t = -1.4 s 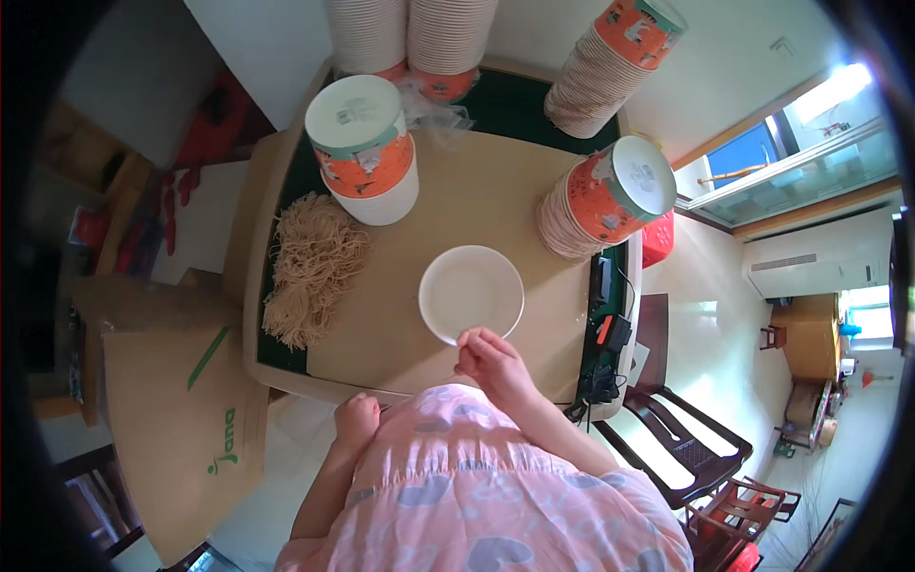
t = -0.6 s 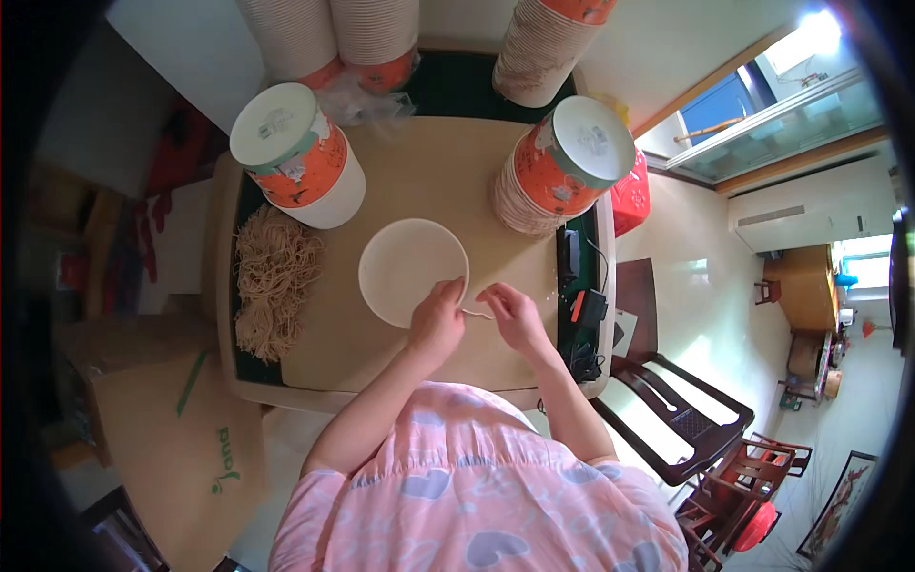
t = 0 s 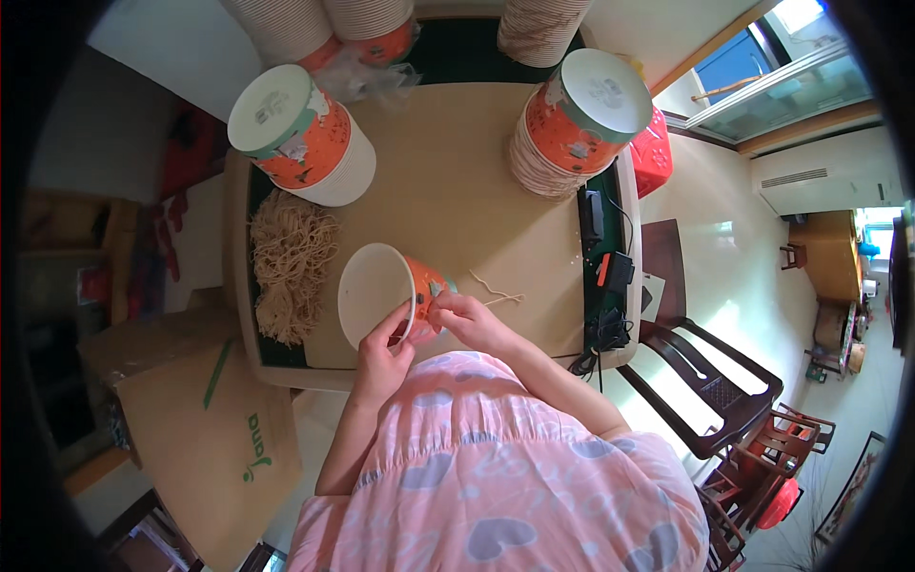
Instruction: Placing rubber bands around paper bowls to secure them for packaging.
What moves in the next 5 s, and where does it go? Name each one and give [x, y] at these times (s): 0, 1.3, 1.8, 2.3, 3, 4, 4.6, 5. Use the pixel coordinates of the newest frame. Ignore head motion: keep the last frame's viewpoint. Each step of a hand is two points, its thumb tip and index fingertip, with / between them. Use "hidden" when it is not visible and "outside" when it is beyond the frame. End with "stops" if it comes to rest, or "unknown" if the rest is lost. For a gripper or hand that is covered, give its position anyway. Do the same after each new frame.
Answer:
orange paper bowl with white interior: [392, 296] [414, 293] [415, 299] [417, 299] [412, 293] stops
thin beige string: [493, 293] [479, 309] [478, 308] [481, 307] [458, 309] [472, 286] [482, 288] [482, 287]
left hand: [409, 339]/[413, 300] [462, 296]/[463, 287] [462, 302]/[463, 296] [469, 305]/[468, 300] [455, 315]/[452, 314] [459, 289]/[463, 283] [468, 286]/[468, 283] [473, 297]/[467, 291]
right hand: [436, 317]/[436, 328] [470, 283]/[458, 294] [477, 293]/[470, 305] [480, 296]/[477, 308] [466, 324]/[463, 309] [474, 294]/[473, 287] [488, 294]/[487, 289] [490, 292]/[492, 284]

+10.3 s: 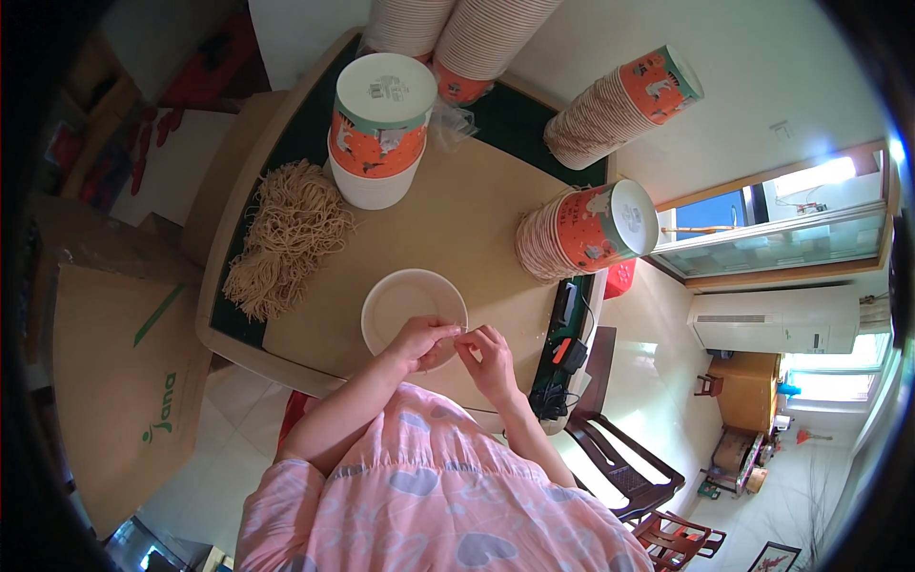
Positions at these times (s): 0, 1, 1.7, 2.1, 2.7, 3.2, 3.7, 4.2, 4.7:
thin beige string: [460, 336] [465, 340] [462, 339] [463, 334] [457, 335] [458, 335] [454, 335] [447, 334] [438, 333]
left hand: [458, 325]/[456, 332] [462, 339]/[462, 337] [454, 337]/[454, 334] [456, 344]/[456, 341] [452, 337]/[449, 336] [452, 337]/[448, 334] [449, 338]/[446, 336] [437, 336]/[435, 333] [430, 335]/[429, 333]
right hand: [460, 347]/[462, 344] [462, 343]/[464, 338] [466, 346]/[470, 344] [464, 339]/[465, 334] [461, 339]/[461, 335] [462, 338]/[458, 338] [458, 341]/[457, 337] [456, 343]/[454, 334] [447, 340]/[446, 335]

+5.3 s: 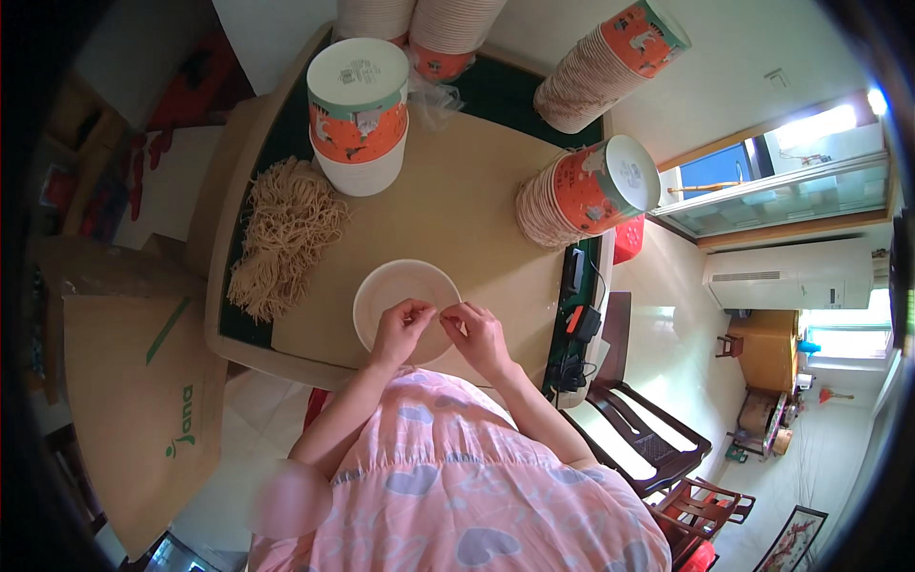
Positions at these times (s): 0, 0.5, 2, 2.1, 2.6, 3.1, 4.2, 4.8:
orange paper bowl with white interior: [407, 310] [407, 310] [407, 310] [407, 310] [407, 310] [407, 310] [407, 310] [454, 278]
thin beige string: [437, 313] [439, 313] [444, 316] [445, 319] [452, 338] [457, 346] [469, 354] [437, 259]
left hand: [432, 313]/[431, 314] [435, 311]/[433, 314] [435, 321]/[436, 323] [436, 324]/[436, 326] [448, 346]/[447, 350] [450, 361]/[450, 362] [472, 385]/[472, 386] [399, 307]/[414, 300]
right hand: [447, 323]/[448, 317] [448, 322]/[449, 315] [453, 322]/[452, 316] [454, 322]/[453, 316] [459, 341]/[461, 333] [462, 354]/[466, 346] [462, 336]/[468, 335] [481, 236]/[481, 234]

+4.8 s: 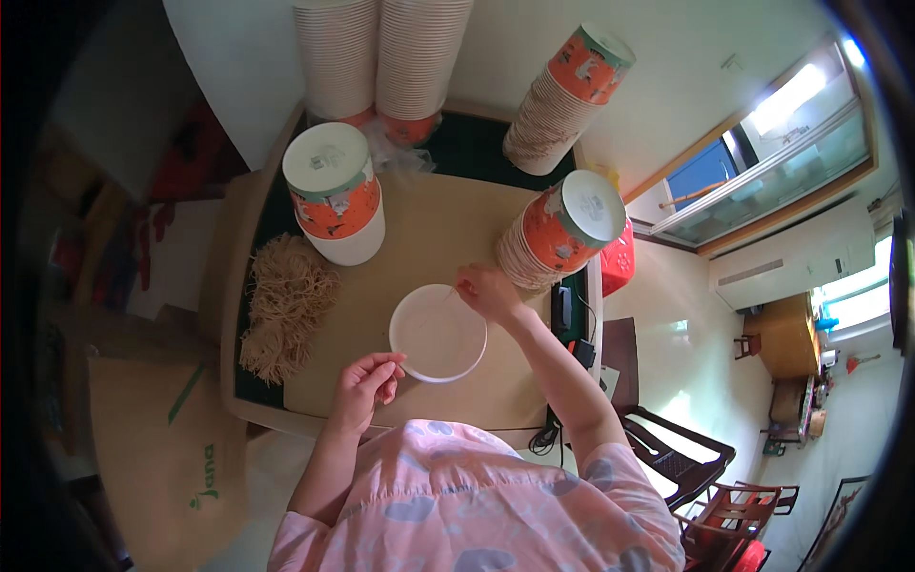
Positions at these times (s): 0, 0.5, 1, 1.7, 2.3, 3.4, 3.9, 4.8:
orange paper bowl with white interior: [437, 333] [439, 328] [439, 328] [439, 328] [420, 319] [412, 339] [411, 337] [415, 332]
thin beige string: [422, 317] [412, 317] [404, 375] [419, 353] [439, 387] [445, 362] [448, 351] [438, 352]
left hand: [389, 364]/[401, 357] [392, 363]/[404, 351] [396, 390]/[401, 380] [423, 402]/[431, 390] [434, 355]/[436, 349] [429, 367]/[439, 358] [431, 367]/[434, 363] [428, 357]/[436, 338]
right hand: [462, 291]/[463, 288] [452, 354]/[448, 335] [458, 405]/[457, 404] [498, 361]/[496, 358] [462, 400]/[458, 398] [443, 362]/[449, 357] [441, 369]/[444, 362] [445, 355]/[442, 353]

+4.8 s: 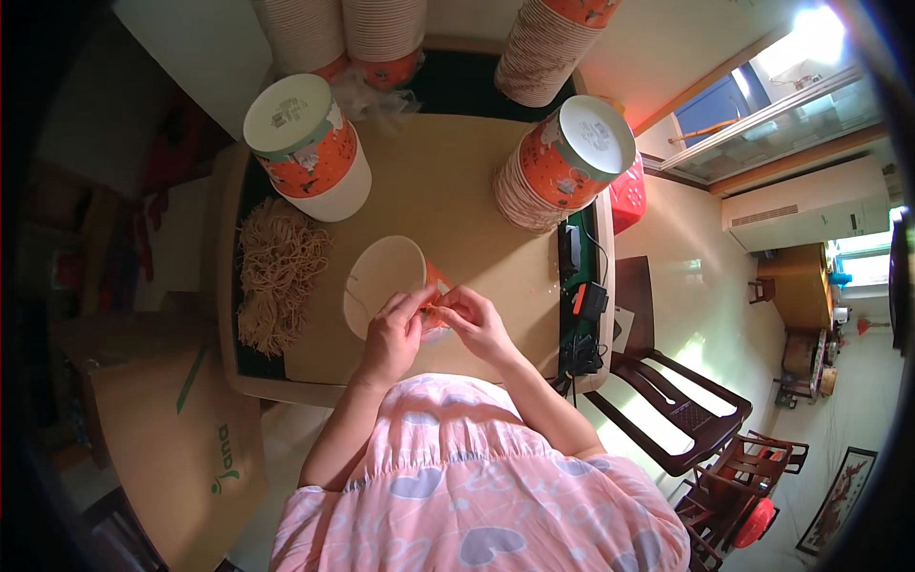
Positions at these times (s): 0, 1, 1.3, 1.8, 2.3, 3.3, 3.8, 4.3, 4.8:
left hand: [422, 313]/[429, 292] [428, 311]/[424, 310] [426, 309]/[424, 310] [425, 311]/[421, 310] [416, 311]/[420, 275] [425, 308]/[438, 284] [431, 319]/[434, 306] [429, 315]/[428, 311] [431, 314]/[434, 302]

